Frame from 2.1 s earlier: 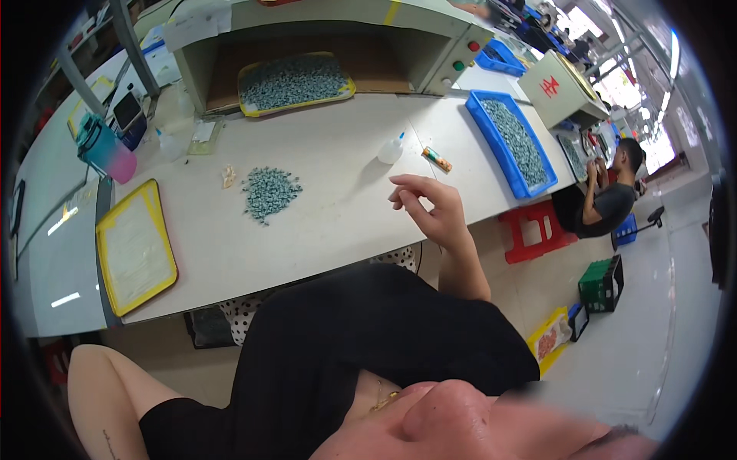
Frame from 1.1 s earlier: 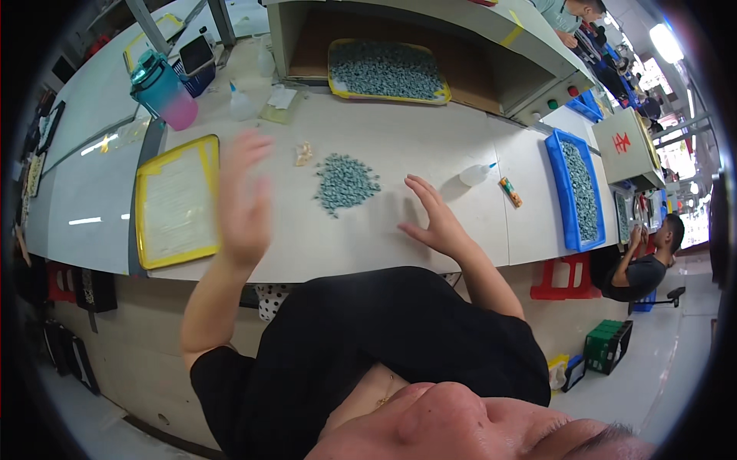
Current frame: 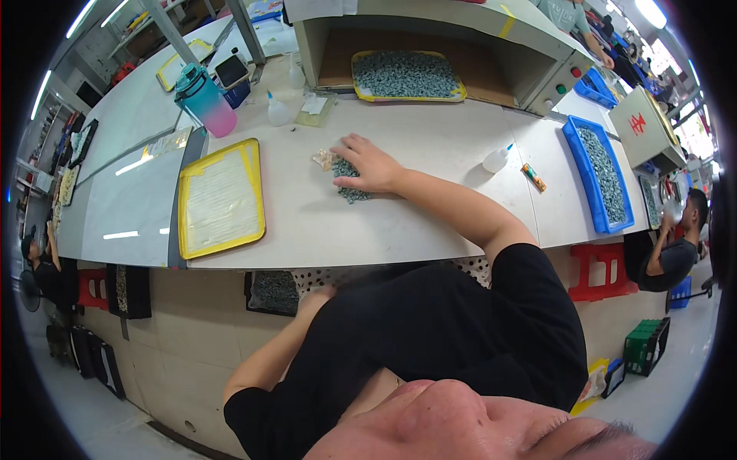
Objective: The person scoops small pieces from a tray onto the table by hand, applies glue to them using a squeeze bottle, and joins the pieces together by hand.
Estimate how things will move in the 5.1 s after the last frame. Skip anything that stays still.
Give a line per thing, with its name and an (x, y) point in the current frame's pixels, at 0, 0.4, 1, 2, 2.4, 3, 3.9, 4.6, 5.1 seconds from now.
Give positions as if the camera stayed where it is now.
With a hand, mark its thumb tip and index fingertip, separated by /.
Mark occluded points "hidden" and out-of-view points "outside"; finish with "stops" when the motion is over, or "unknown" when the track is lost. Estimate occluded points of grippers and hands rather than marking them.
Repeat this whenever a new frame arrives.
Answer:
white squeeze glue bottle with blue nozzle: (495, 161) (495, 161) (495, 161) (407, 139) (416, 141) stops
orange and green lighter: (533, 177) (533, 177) (517, 170) (433, 140) stops
blue plastic tray of small pieces: (599, 175) (599, 175) (599, 175) (599, 175) (601, 170) (587, 173) (579, 177) stops
pile of small grey-green pieces: (349, 176) (369, 161) stops
handful of small grey-green pieces: hidden hidden hidden hidden hidden hidden (578, 181) (560, 152) (493, 167)
left hand: (328, 293)/(327, 294) (317, 262)/(314, 257) (420, 199)/(421, 181) (412, 154)/(404, 135) (391, 152)/(385, 132) (366, 153)/(376, 149) (377, 164)/(388, 163) (387, 166)/(396, 166) (388, 165)/(395, 167)
right hand: (339, 185)/(335, 150) (392, 168)/(388, 155) (521, 181)/(522, 167) (447, 143)/(440, 126) (589, 182)/(591, 179) (572, 192)/(573, 192) (570, 172)/(575, 174) (552, 141)/(555, 146) (488, 168)/(493, 163)

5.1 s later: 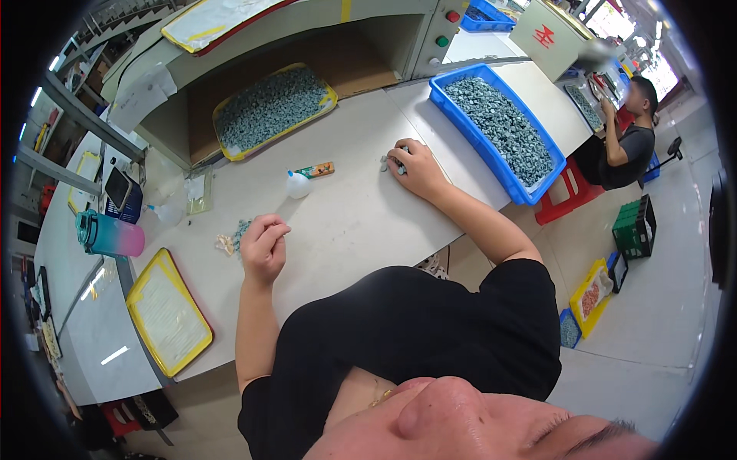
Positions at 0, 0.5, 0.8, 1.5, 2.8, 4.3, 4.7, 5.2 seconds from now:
white squeeze glue bottle with blue nozzle: (298, 185) (298, 185) (298, 185) (298, 185) (298, 185) (300, 186) (317, 203) (321, 202)
handful of small grey-green pieces: hidden hidden hidden (504, 118) (400, 165) hidden hidden hidden
left hand: (279, 228)/(284, 229) (282, 230)/(286, 231) (281, 231)/(286, 232) (279, 229)/(285, 229) (269, 228)/(274, 226) (289, 234)/(284, 237) (288, 228)/(280, 231) (248, 210)/(255, 215)
right hand: (390, 166)/(393, 158) (410, 164)/(408, 132) (489, 111)/(499, 100) (496, 109)/(501, 113) (408, 170)/(413, 141) (299, 199)/(296, 175) (315, 216)/(314, 194) (320, 214)/(319, 197)

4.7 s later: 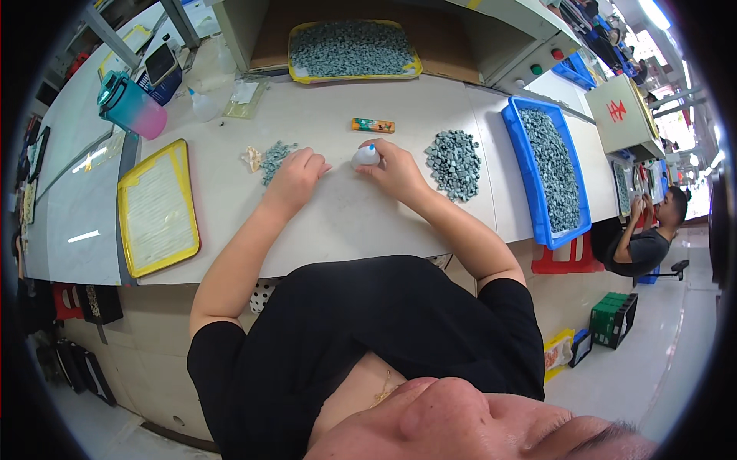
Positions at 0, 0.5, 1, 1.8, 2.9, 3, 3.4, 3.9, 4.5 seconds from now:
white squeeze glue bottle with blue nozzle: (366, 156) (371, 158) (366, 165) (346, 151) (405, 160) (404, 159) (402, 160) (399, 158) (409, 144)
left hand: (327, 168)/(318, 168) (296, 132)/(300, 141) (290, 133)/(301, 138) (292, 131)/(301, 126) (346, 162)/(353, 172) (346, 163)/(354, 173) (349, 164)/(353, 174) stops
right hand: (359, 168)/(366, 147) (364, 169)/(369, 153) (357, 172)/(367, 157) (336, 162)/(340, 143) (407, 171)/(408, 147) (408, 171)/(407, 148) (411, 170)/(404, 151) (415, 165)/(401, 149) (402, 158)/(410, 137)

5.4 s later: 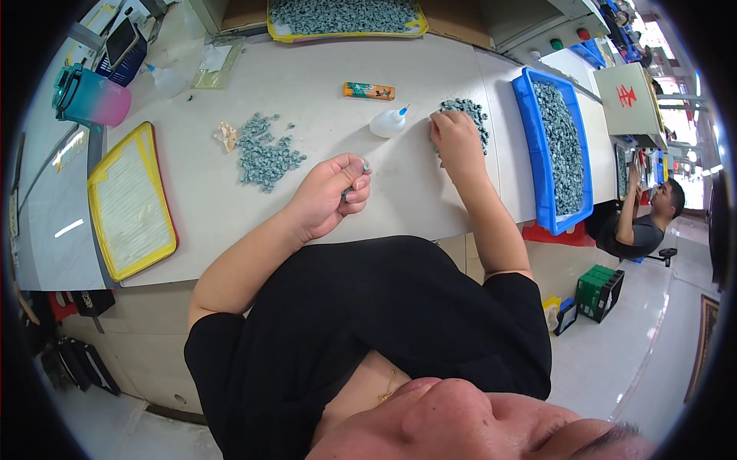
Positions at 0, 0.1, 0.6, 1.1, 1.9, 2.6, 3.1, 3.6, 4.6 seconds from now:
white squeeze glue bottle with blue nozzle: (388, 123) (388, 123) (388, 123) (388, 123) (387, 127) (406, 147) (413, 146) (411, 146) (389, 132)
small grey-green piece: hidden (448, 131) (376, 171) (373, 173) hidden hidden hidden hidden hidden
left hand: (361, 159)/(365, 173) (362, 161)/(366, 174) (367, 164)/(366, 180) (364, 168)/(359, 178) (349, 154)/(359, 159) (357, 163)/(367, 170) (357, 168)/(369, 175) (357, 170)/(367, 176) (364, 173)/(373, 182)
right hand: (437, 127)/(434, 117) (435, 128)/(433, 118) (384, 179)/(383, 168) (376, 182)/(380, 173) (379, 146)/(389, 112) (398, 161)/(398, 133) (422, 150)/(414, 129) (422, 153)/(412, 133) (419, 133)/(417, 112)

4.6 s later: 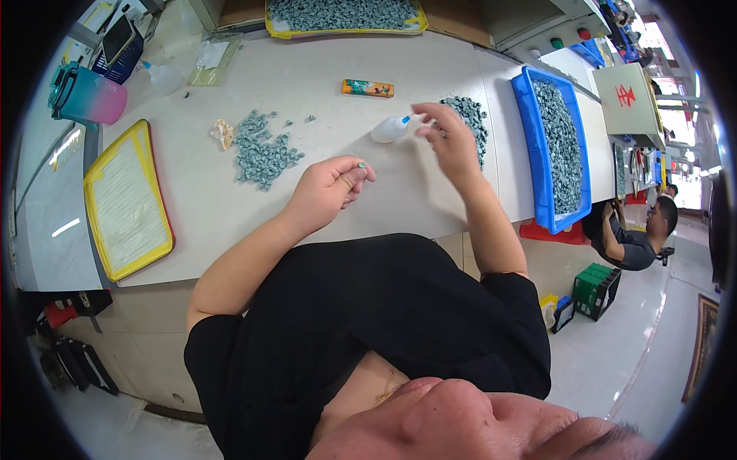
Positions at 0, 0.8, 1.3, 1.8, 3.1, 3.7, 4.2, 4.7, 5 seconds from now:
white squeeze glue bottle with blue nozzle: (390, 129) (390, 129) (390, 129) (390, 129) (390, 129) (390, 129) (391, 127) (409, 142) (415, 140)
small grey-green piece: (362, 166) (378, 181) (373, 193) (376, 191) hidden hidden hidden hidden hidden
small grey-green piece: hidden (423, 166) (381, 191) (379, 191) hidden hidden hidden hidden hidden
left hand: (363, 171)/(372, 180) (374, 186)/(377, 205) (369, 194)/(360, 218) (373, 197)/(365, 219) (362, 178)/(360, 194) (333, 141)/(343, 143) (350, 148)/(361, 152) (347, 147)/(362, 142) (346, 145)/(355, 144)
right hand: (419, 130)/(417, 110) (420, 162)/(422, 153) (390, 191)/(383, 178) (386, 199)/(382, 186) (413, 156)/(416, 150) (369, 190)/(348, 178) (391, 140)/(406, 108) (402, 152)/(406, 128) (419, 145)/(419, 126)

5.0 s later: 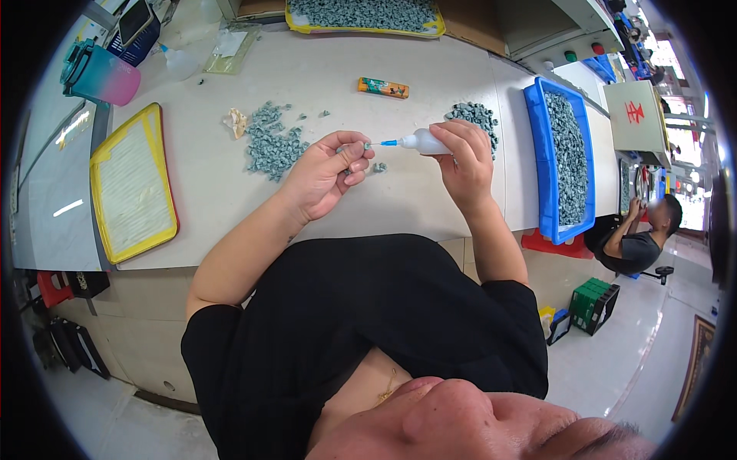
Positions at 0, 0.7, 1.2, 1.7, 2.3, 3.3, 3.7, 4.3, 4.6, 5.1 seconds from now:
white squeeze glue bottle with blue nozzle: (427, 141) (426, 140) (411, 133) (410, 131) (410, 131) (410, 131) (410, 131) (411, 130) (414, 144) (419, 146)
small grey-green piece: (366, 146) (368, 146) (367, 147) (371, 152) (381, 162) (385, 175) hidden hidden hidden hidden
small grey-green piece: hidden hidden hidden hidden (449, 143) (390, 176) hidden hidden hidden hidden
left hand: (359, 143)/(367, 142) (362, 145)/(366, 140) (361, 148)/(367, 144) (367, 151)/(370, 150) (371, 162)/(376, 162) (377, 176)/(374, 183) (372, 167)/(367, 172) (363, 157)/(370, 158) (361, 147)/(375, 149) (361, 145)/(371, 140)
right hand: (430, 148)/(432, 128) (441, 147)/(431, 131) (404, 143)/(414, 124) (454, 138)/(447, 125) (446, 147)/(448, 135) (394, 178)/(396, 174) (415, 162)/(417, 158) (399, 143)/(409, 118) (403, 155)/(412, 128) (404, 159)/(412, 130)

